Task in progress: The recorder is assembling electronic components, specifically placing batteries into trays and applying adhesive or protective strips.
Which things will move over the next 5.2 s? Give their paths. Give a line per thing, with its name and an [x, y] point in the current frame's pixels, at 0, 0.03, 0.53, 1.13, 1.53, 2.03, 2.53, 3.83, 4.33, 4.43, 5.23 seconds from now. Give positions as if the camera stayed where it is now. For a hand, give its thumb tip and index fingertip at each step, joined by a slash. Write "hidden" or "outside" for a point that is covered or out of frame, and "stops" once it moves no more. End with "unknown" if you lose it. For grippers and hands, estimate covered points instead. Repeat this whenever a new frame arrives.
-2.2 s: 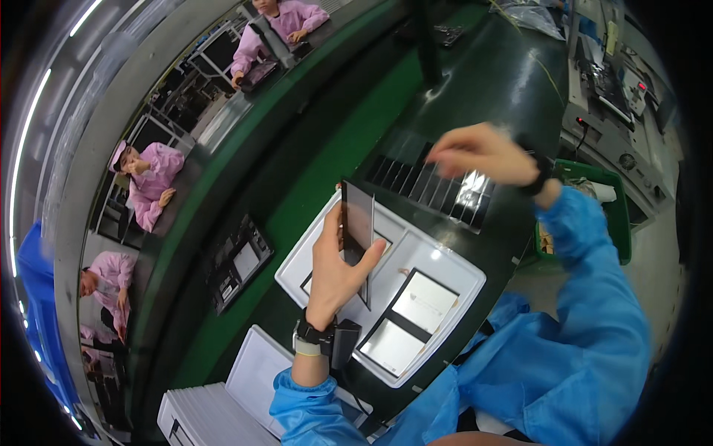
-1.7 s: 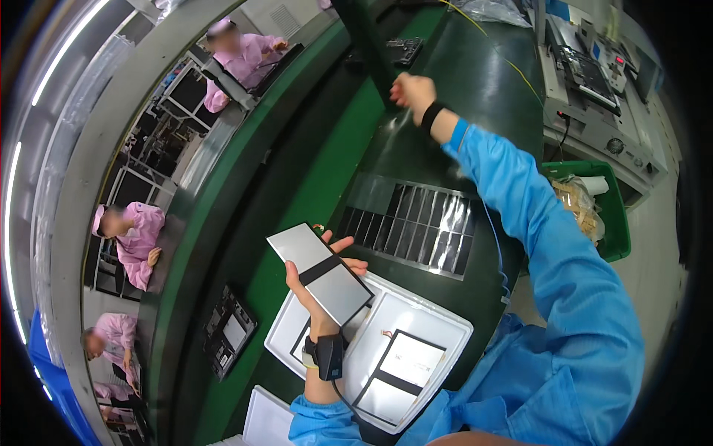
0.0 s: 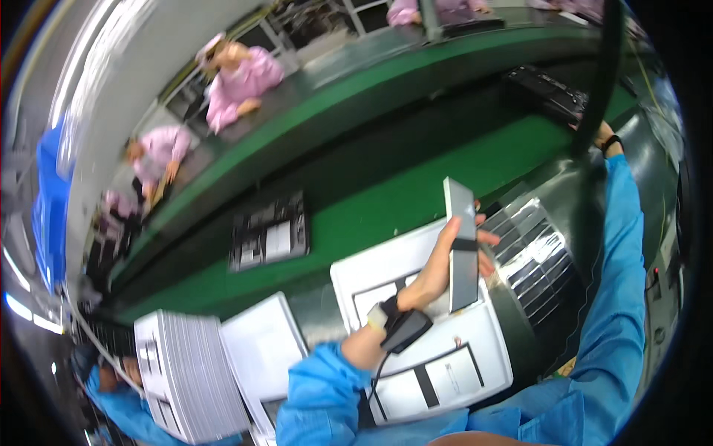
silver battery pack with black band: [463, 244] [477, 244] [481, 242] [552, 255] [608, 173] [641, 144] [646, 137] [641, 125] [638, 124] [639, 126] [604, 124]
black tablet chassis: [548, 94] [563, 97] [547, 121] [612, 165] [612, 165] [559, 143] [544, 130] [528, 122] [527, 124] [531, 126] [498, 135]
left hand: [463, 211]/[494, 216] [467, 210]/[497, 216] [484, 204]/[507, 213] [533, 259]/[509, 179] [554, 191]/[532, 94] [534, 188]/[475, 134] [507, 167]/[472, 119] [482, 125]/[468, 127] [478, 123]/[474, 120] [482, 117]/[478, 116] [498, 146]/[482, 141]
right hand: [600, 119]/[593, 116] [602, 122]/[594, 119] [609, 110]/[603, 116] [540, 174]/[537, 165] [597, 120]/[597, 115] [644, 108]/[647, 110] [654, 108]/[655, 107] [652, 105]/[652, 106] [644, 98]/[645, 99] [647, 99]/[648, 100] [612, 94]/[615, 96]

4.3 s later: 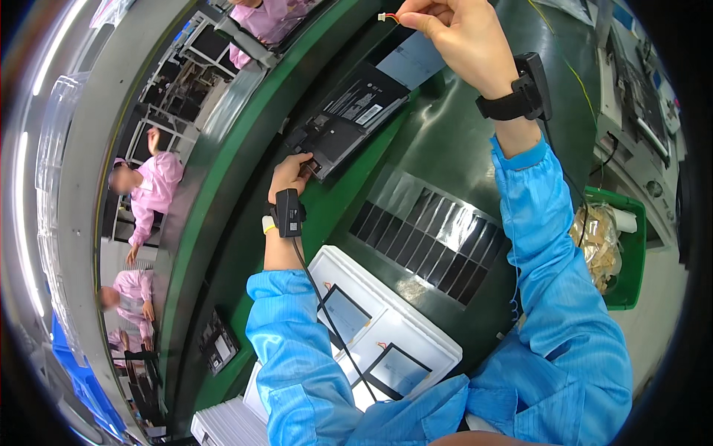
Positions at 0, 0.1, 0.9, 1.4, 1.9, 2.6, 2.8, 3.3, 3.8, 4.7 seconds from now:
silver battery pack with black band: [387, 77] [391, 75] [354, 112] [313, 155] [303, 187] [301, 198] [302, 200] [300, 209] [287, 230] [250, 294]
black tablet chassis: [338, 132] [344, 128] [318, 163] [301, 188] [301, 188] [294, 196] [295, 197] [294, 199] [285, 226] [250, 280]
left hand: [310, 153]/[306, 152] [311, 144]/[307, 145] [336, 160]/[325, 162] [295, 175]/[294, 172] [311, 223]/[276, 179] [308, 229]/[282, 187] [308, 230]/[282, 190] [323, 221]/[293, 193] [289, 233]/[277, 217] [326, 431]/[300, 424]
right hand: [407, 18]/[409, 17] [413, 14]/[415, 13] [374, 49]/[379, 47] [321, 98]/[322, 93] [317, 134]/[317, 130] [333, 174]/[317, 144] [344, 188]/[315, 148] [330, 214]/[305, 182] [337, 193]/[315, 163] [254, 265]/[227, 240]

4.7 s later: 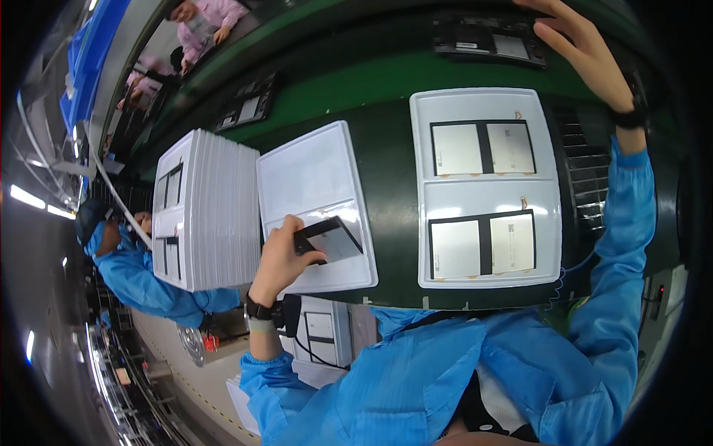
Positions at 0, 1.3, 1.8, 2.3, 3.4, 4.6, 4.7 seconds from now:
silver battery pack with black band: [323, 242] [466, 83] [444, 55] [444, 66] [413, 57] [556, 154] [603, 142]
tan backing paper strips: hidden hidden [466, 89] [466, 83] [611, 133] hidden hidden
left hand: [321, 258]/[303, 227] [496, 80]/[472, 53] [465, 47]/[446, 35] [463, 48]/[441, 39] [382, 26]/[449, 23] [520, 114]/[527, 117] [491, 145]/[486, 106]
right hand: [536, 30]/outside [498, 81]/[493, 73] [477, 99]/[477, 86] [476, 99]/[474, 86] [627, 160]/[626, 146] [595, 186]/[584, 173] [629, 173]/[621, 161]

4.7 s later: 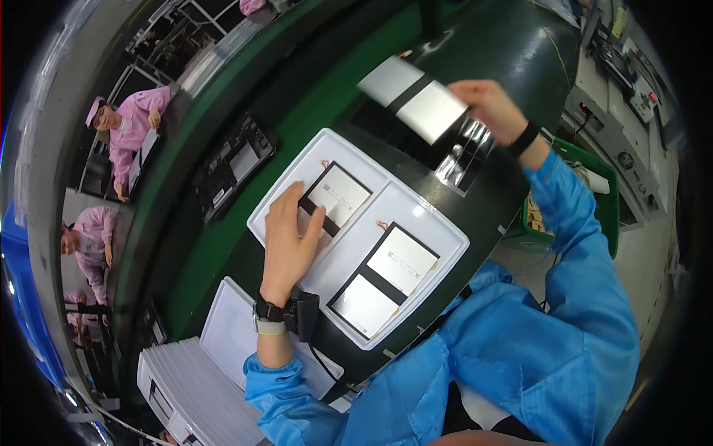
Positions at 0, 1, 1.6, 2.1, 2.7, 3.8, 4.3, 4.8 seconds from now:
silver battery pack with black band: [412, 97] [448, 66] stops
clear sheet of black adhesive strips: [435, 145] [426, 167] [420, 140] [416, 140] [412, 119] stops
black adhesive strip: hidden hidden [413, 108] [413, 108] [381, 200] [332, 181] stops
left hand: [320, 211]/[297, 184] [414, 145]/[403, 115] [429, 123]/[414, 100] [405, 95]/[403, 98] [373, 216]/[348, 152] [320, 212]/[320, 194] [325, 211]/[321, 194] [328, 213]/[328, 187]
right hand: [454, 91]/[440, 90] [428, 115]/[438, 100] [430, 103]/[431, 108] [433, 98]/[422, 99] [380, 176]/[378, 176] [336, 172]/[338, 151] [337, 171]/[338, 150] [335, 170]/[334, 144]

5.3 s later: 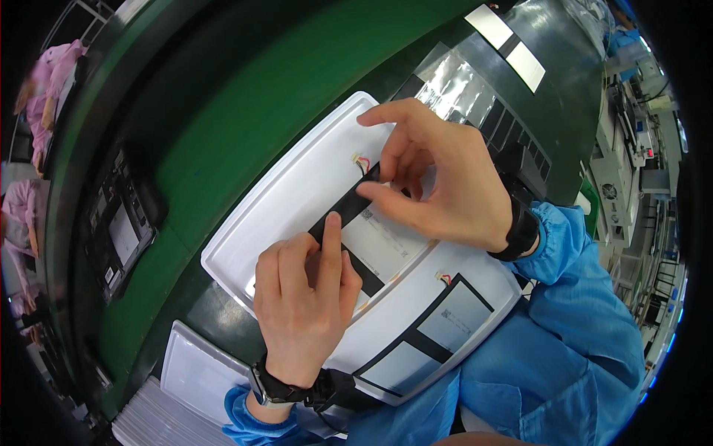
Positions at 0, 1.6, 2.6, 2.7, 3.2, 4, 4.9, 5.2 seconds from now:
clear sheet of black adhesive strips: [470, 109] [470, 109] [463, 128] [464, 129] [495, 132] [500, 152] stops
black adhesive strip: [353, 200] [358, 193] hidden hidden hidden [375, 183] stops
black adhesive strip: hidden hidden [490, 102] [490, 103] [519, 119] [511, 237] [441, 286] [440, 286]
left hand: [330, 261]/[333, 222] [327, 259]/[331, 217] [491, 181]/[500, 153] [512, 169]/[521, 143] [521, 106]/[507, 87] [501, 264]/[496, 185] [414, 317]/[415, 309] [414, 314]/[415, 306]
right hand: [376, 189]/[378, 127] [399, 222]/[352, 184] [491, 111]/[489, 100] [500, 110]/[492, 100] [542, 117]/[522, 103] [527, 98]/[517, 74] [443, 277]/[435, 241] [443, 279]/[442, 244]

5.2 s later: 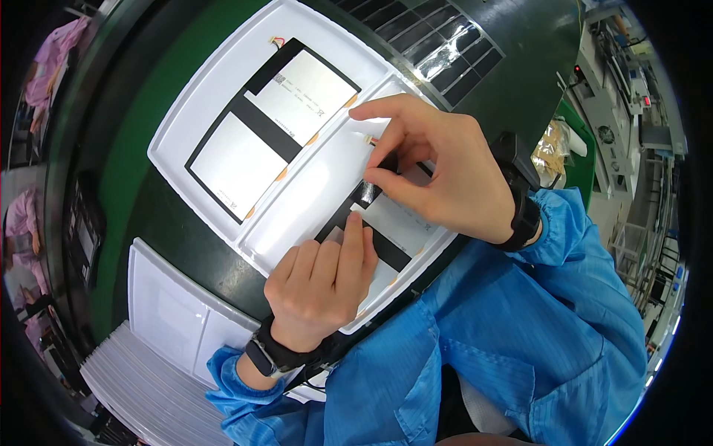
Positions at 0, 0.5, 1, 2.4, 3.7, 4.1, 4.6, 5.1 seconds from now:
black adhesive strip: [273, 67] [273, 67] [273, 67] [273, 67] [262, 25] [103, 226] [88, 369] hidden
black adhesive strip: [375, 182] [374, 178] [375, 174] [386, 165] [384, 155] [282, 361] [154, 415] hidden
white tray with two batteries: [312, 165] [312, 165] [312, 165] [312, 165] [300, 141] [213, 330] [134, 406] [144, 410]
left hand: [356, 233]/[352, 216] [354, 230]/[350, 213] [357, 224]/[359, 191] [351, 234]/[353, 199] [279, 278]/[222, 258] [174, 386]/[178, 354] outside/[137, 439] [146, 438]/[140, 434]
right hand: [380, 175]/[365, 122] [380, 171]/[365, 122] [384, 166]/[360, 106] [392, 145]/[380, 54] [448, 89]/[424, 57] [436, 353]/[346, 230] [388, 332]/[319, 307] [377, 322]/[320, 304]

